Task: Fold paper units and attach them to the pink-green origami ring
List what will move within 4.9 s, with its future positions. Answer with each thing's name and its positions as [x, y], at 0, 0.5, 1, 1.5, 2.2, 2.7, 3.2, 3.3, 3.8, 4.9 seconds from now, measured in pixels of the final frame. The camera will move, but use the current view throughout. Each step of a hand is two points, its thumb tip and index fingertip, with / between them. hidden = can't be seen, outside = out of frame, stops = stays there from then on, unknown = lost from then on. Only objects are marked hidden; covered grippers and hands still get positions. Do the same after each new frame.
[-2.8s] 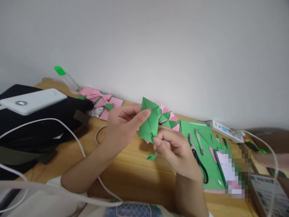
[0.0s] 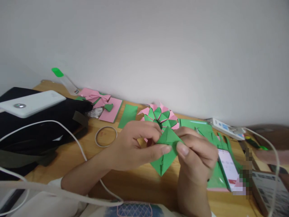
green folded paper unit: [165, 152] [163, 139] [162, 130] [160, 128] [161, 132] [161, 129] [162, 128] [162, 129] [162, 128] [160, 127]
left hand: [171, 147]/[155, 157] [167, 135]/[159, 147] [162, 126]/[165, 140] [161, 127]/[159, 141] [162, 128]/[161, 140] [158, 126]/[159, 137] [159, 125]/[159, 137] [159, 125]/[158, 137] [157, 126]/[156, 137] [159, 122]/[155, 133]
right hand: [176, 143]/[174, 158] [175, 139]/[171, 156] [176, 131]/[177, 130] [167, 129]/[170, 130] [167, 129]/[174, 127] [167, 126]/[169, 131] [168, 127]/[171, 133] [169, 128]/[172, 134] [169, 129]/[171, 133] [163, 125]/[165, 127]

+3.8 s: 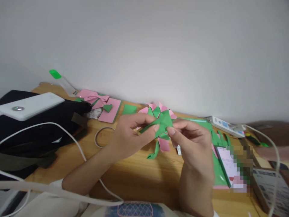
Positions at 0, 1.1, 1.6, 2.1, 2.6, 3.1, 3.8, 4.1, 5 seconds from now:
green folded paper unit: [160, 127] [158, 126] [158, 127] [155, 125] [150, 122] [143, 120] [152, 157] [149, 155] [165, 127]
left hand: [155, 125]/[154, 137] [157, 121]/[153, 132] [157, 122]/[147, 137] [155, 119]/[148, 131] [151, 115]/[145, 127] [146, 113]/[144, 123] [164, 144]/[147, 153] [164, 143]/[149, 150] [148, 135]/[161, 118]
right hand: [167, 128]/[169, 132] [162, 124]/[164, 126] [163, 126]/[162, 130] [159, 125]/[158, 130] [153, 127]/[155, 140] [145, 138]/[148, 146] [170, 138]/[173, 157] [167, 141]/[173, 159] [183, 126]/[180, 141]

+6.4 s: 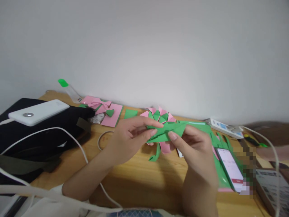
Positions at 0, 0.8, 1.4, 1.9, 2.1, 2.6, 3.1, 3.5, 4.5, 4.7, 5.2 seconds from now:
green folded paper unit: [166, 131] [165, 134] [171, 138] [170, 141] [167, 138] [164, 131] [169, 126] [173, 124] [175, 120] [180, 125] [177, 121]
right hand: [168, 133]/[169, 143] [165, 133]/[166, 138] [162, 135]/[164, 137] [163, 138]/[169, 140] [168, 136]/[176, 138] [181, 128]/[180, 127] [186, 121]/[184, 123] [190, 119]/[189, 119] [164, 130]/[167, 134] [163, 129]/[164, 135] [180, 129]/[183, 137]

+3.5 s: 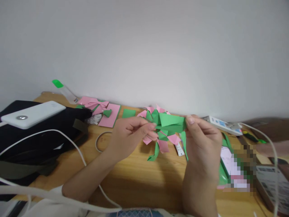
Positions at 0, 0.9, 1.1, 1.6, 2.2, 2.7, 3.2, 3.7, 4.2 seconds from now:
green folded paper unit: [170, 124] [172, 119] [177, 124] [174, 120] [174, 122] [158, 131] [161, 141] [170, 137] [154, 124]
left hand: [154, 124]/[156, 134] [156, 123]/[160, 135] [157, 127]/[162, 139] [153, 125]/[159, 141] [154, 137]/[157, 150] [162, 135]/[164, 144] [165, 144]/[166, 156] [158, 144]/[171, 136] [147, 119]/[153, 117]
right hand: [187, 118]/[185, 118] [161, 129]/[163, 134] [159, 129]/[161, 135] [177, 128]/[180, 136] [189, 122]/[187, 131] [165, 131]/[165, 138] [173, 129]/[175, 132] [185, 123]/[186, 129] [171, 126]/[166, 122]

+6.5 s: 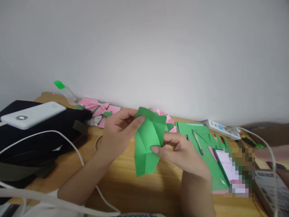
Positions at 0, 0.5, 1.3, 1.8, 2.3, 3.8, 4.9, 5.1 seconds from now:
green folded paper unit: [149, 140] [149, 142] [167, 118] [162, 131] [168, 139] [162, 133] [158, 133] [162, 132]
left hand: [144, 117]/[145, 118] [150, 124]/[146, 114] [150, 123]/[152, 129] [151, 129]/[156, 123] [153, 139]/[156, 126] [149, 139]/[166, 126] [157, 128]/[165, 130] [155, 124]/[157, 136]
right hand: [151, 147]/[163, 155] [150, 146]/[155, 150] [167, 124]/[169, 121] [168, 139]/[164, 133] [172, 145]/[166, 142] [163, 138]/[158, 132] [164, 139]/[167, 123] [177, 138]/[180, 125]

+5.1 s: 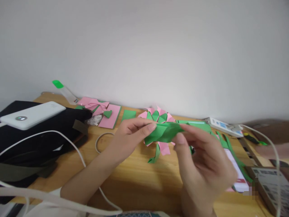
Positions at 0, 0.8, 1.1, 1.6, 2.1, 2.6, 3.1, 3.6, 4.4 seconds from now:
green folded paper unit: [163, 132] [166, 140] [165, 140] [165, 140] [165, 140] [166, 141] [166, 140] [166, 151] [166, 148]
left hand: [156, 124]/[158, 136] [159, 131]/[162, 133] [158, 132]/[162, 134] [158, 132]/[163, 134] [158, 130]/[160, 139] [159, 134]/[163, 140] [156, 129]/[157, 140] [157, 136]/[160, 144] [158, 136]/[156, 142]
right hand: [178, 138]/[182, 124] [170, 133]/[170, 127] [168, 134]/[169, 127] [166, 136]/[169, 126] [166, 135]/[168, 127] [165, 134]/[168, 128] [171, 132]/[170, 123] [168, 135]/[167, 142] [167, 140]/[166, 142]

